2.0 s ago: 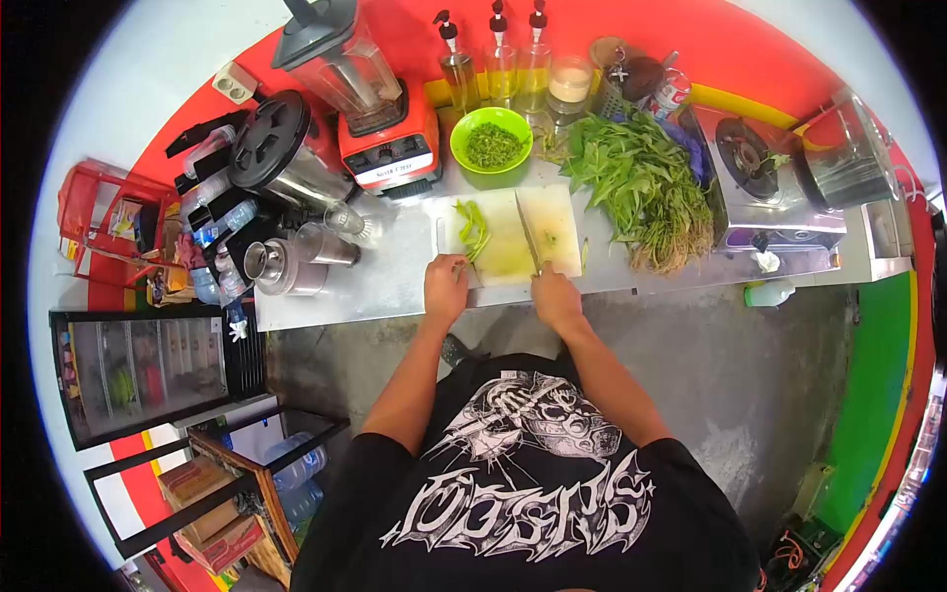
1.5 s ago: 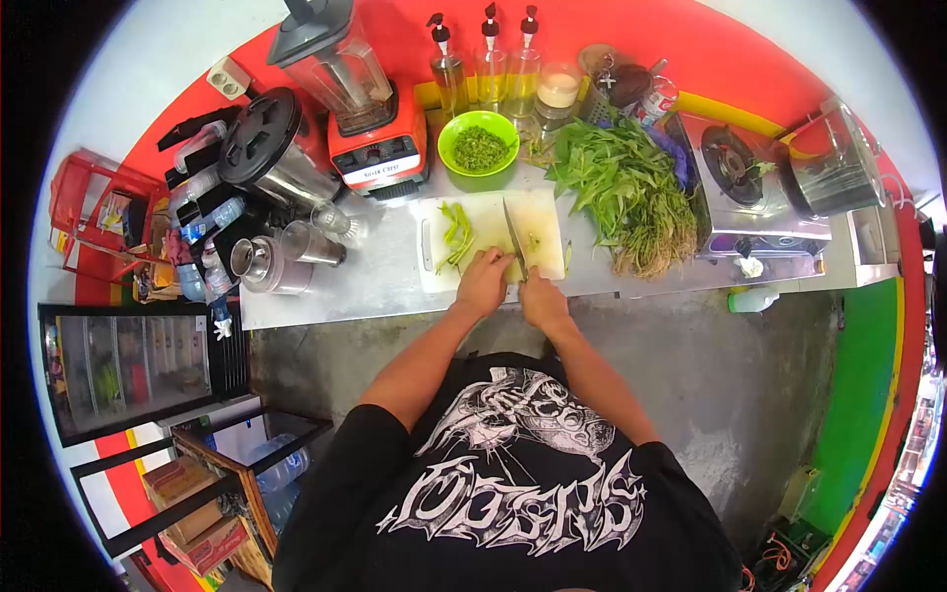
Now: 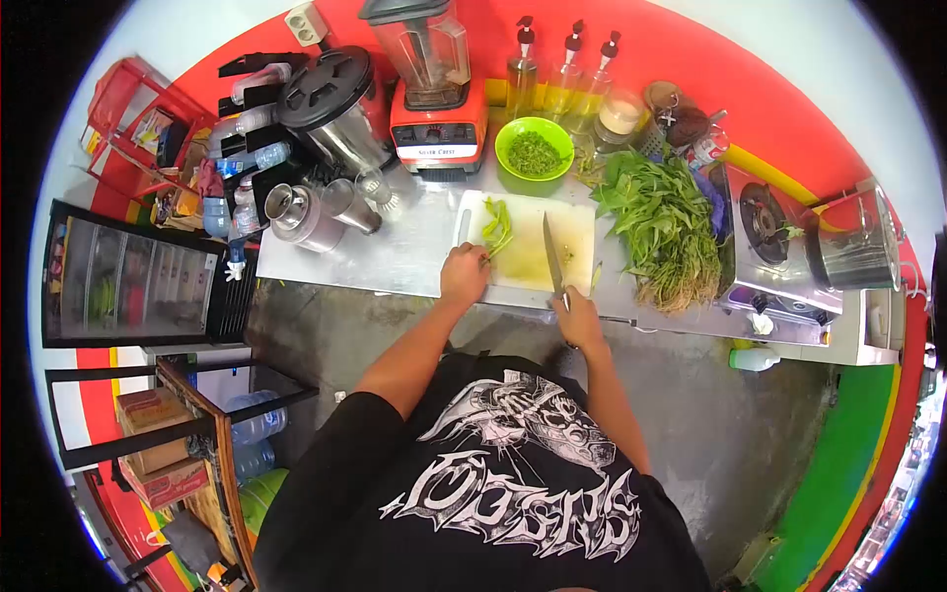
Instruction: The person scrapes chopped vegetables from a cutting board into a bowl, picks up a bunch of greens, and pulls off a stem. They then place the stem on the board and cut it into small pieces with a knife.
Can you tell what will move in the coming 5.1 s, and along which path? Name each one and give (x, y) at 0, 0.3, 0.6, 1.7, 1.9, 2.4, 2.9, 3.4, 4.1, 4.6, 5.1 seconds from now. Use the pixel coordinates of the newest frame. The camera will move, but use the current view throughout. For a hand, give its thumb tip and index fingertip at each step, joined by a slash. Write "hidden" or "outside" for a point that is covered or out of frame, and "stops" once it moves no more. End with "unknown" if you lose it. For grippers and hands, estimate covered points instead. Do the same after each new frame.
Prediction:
kitchen knife: (555, 263) (577, 265) (569, 264) (551, 259) (551, 253) (547, 253) (545, 245) (541, 242) (539, 248) (566, 247) (576, 244)
thin green stem: (496, 252) (509, 253) (530, 266) (533, 268) (534, 267) (533, 268) (533, 265) (533, 265) (526, 266) (530, 266) (533, 255)
left hand: (486, 260)/(486, 252) (494, 261)/(493, 258) (515, 268)/(516, 263) (516, 266)/(521, 264) (518, 265)/(521, 263) (518, 265)/(521, 262) (519, 267)/(520, 262) (518, 267)/(518, 262) (519, 262)/(522, 260) (517, 265)/(518, 265) (519, 266)/(532, 253)
right hand: (555, 295)/(566, 295) (573, 296)/(584, 292) (570, 296)/(580, 295) (561, 301)/(569, 294) (557, 297)/(566, 290) (553, 292)/(563, 288) (546, 280)/(559, 278) (551, 283)/(559, 279) (539, 282)/(555, 283) (563, 279)/(577, 282) (572, 276)/(586, 275)

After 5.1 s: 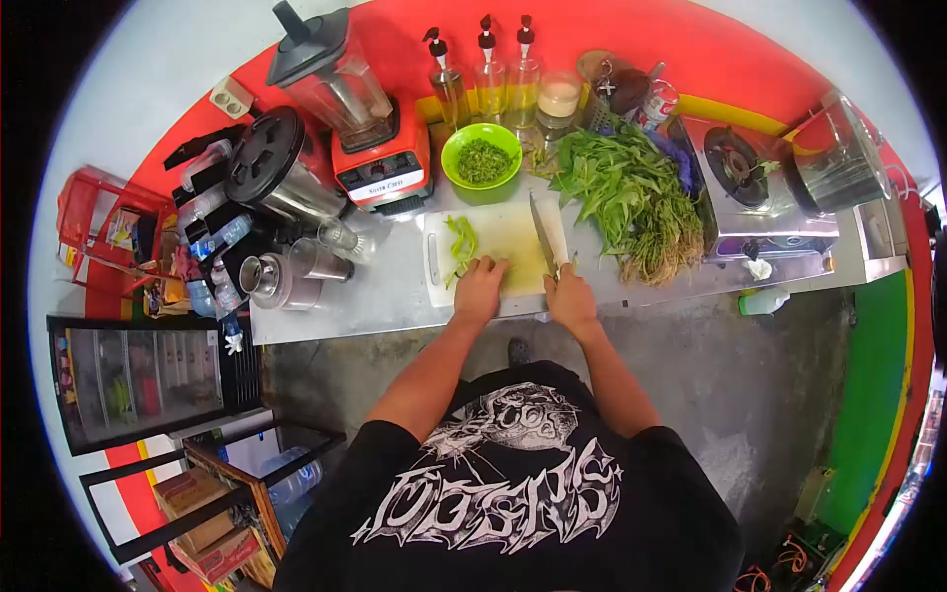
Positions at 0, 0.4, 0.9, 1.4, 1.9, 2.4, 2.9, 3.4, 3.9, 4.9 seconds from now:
kitchen knife: (545, 241) (523, 250) (519, 255) (518, 253) (518, 254) (515, 255) (510, 250) (508, 253) stops
right hand: (548, 274)/(562, 269) (528, 285)/(541, 282) (536, 303)/(542, 295) (532, 301)/(541, 290) (534, 295)/(541, 285) (528, 300)/(535, 292) (526, 291)/(533, 282) (524, 293)/(529, 286) stops

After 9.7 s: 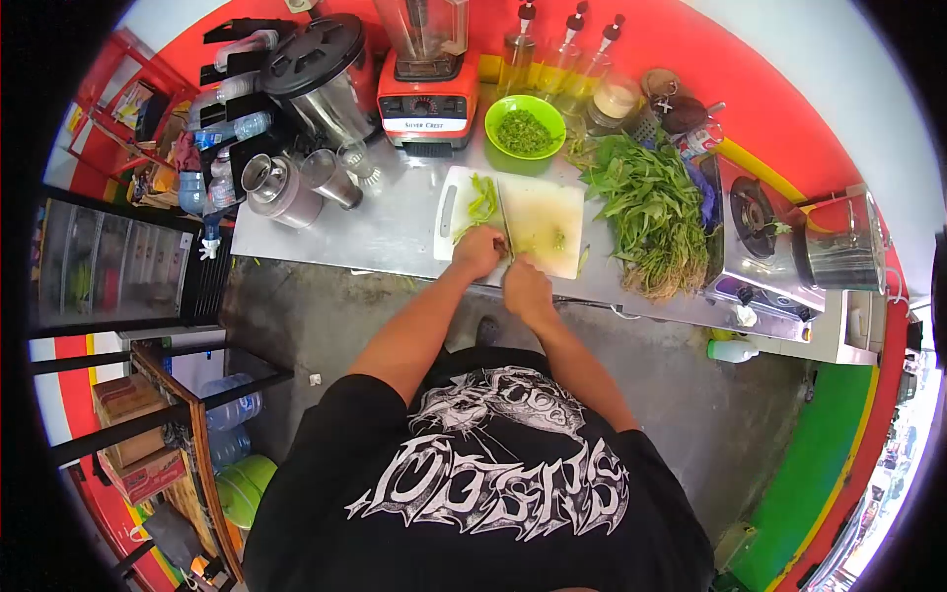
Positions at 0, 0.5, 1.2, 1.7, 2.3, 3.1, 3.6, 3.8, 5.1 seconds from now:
kitchen knife: (506, 225) (506, 230) (506, 231) (505, 226) (504, 225) (524, 230) (536, 237) (542, 238) (532, 257)
thin green stem: (505, 247) (504, 249) (502, 251) (501, 251) (501, 252) (467, 231) (464, 231) (468, 232) hidden
left hand: (500, 250)/(503, 245) (498, 246)/(499, 244) (500, 249)/(501, 244) (500, 250)/(499, 246) (499, 251)/(501, 246) (461, 237)/(461, 223) (454, 232)/(453, 225) (461, 234)/(458, 230) (421, 262)/(419, 261)
right hand: (514, 271)/(523, 263) (514, 276)/(523, 268) (510, 273)/(520, 264) (511, 270)/(519, 265) (509, 269)/(519, 264) (521, 267)/(535, 267) (537, 268)/(548, 270) (543, 273)/(554, 272) (549, 289)/(555, 282)

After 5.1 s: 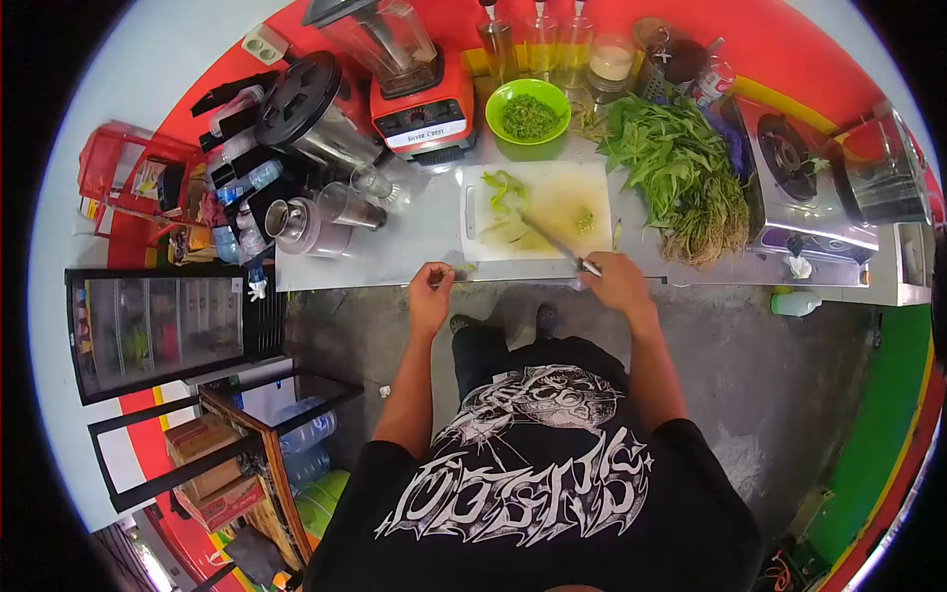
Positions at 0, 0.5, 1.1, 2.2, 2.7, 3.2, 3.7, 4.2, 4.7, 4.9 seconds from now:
kitchen knife: (559, 244) (577, 246) (595, 244) (610, 243) (579, 243) (593, 239) (590, 236) (575, 235) (558, 227) (557, 224)
thin green stem: (496, 226) (496, 226) (496, 226) (496, 226) (503, 228) (517, 236) (536, 234) (551, 235) stops
left hand: (451, 269)/(449, 268) (475, 249)/(472, 248) (513, 234)/(509, 229) (566, 223)/(569, 215) (491, 229)/(496, 210) (510, 233)/(508, 228) (529, 235)/(529, 226) (549, 235)/(549, 229) stops
right hand: (582, 274)/(588, 265) (601, 279)/(606, 269) (616, 281)/(625, 278) (625, 281)/(633, 279) (603, 279)/(608, 270) (614, 275)/(617, 269) (603, 272)/(606, 272) (588, 265)/(596, 268) (567, 267)/(581, 265) (569, 274)/(577, 264)

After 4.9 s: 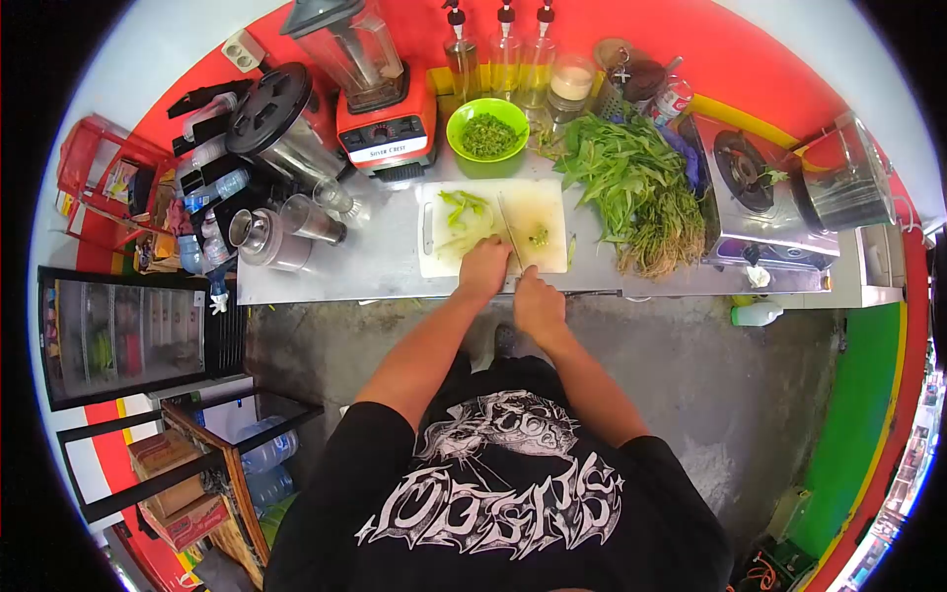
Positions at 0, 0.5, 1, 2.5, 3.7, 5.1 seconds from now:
kitchen knife: (512, 240) (509, 236) (509, 235) (503, 232) (497, 233) (493, 236)
thin green stem: (511, 252) (510, 254) (508, 251) (503, 250) (502, 257) (492, 258)
left hand: (502, 255)/(507, 251) (502, 258)/(506, 256) (502, 255)/(502, 252) (495, 254)/(497, 250) (497, 259)/(498, 256) (487, 257)/(488, 252)
right hand: (524, 288)/(532, 279) (525, 286)/(532, 271) (523, 278)/(532, 270) (514, 270)/(526, 265) (512, 280)/(521, 267) (507, 284)/(515, 271)

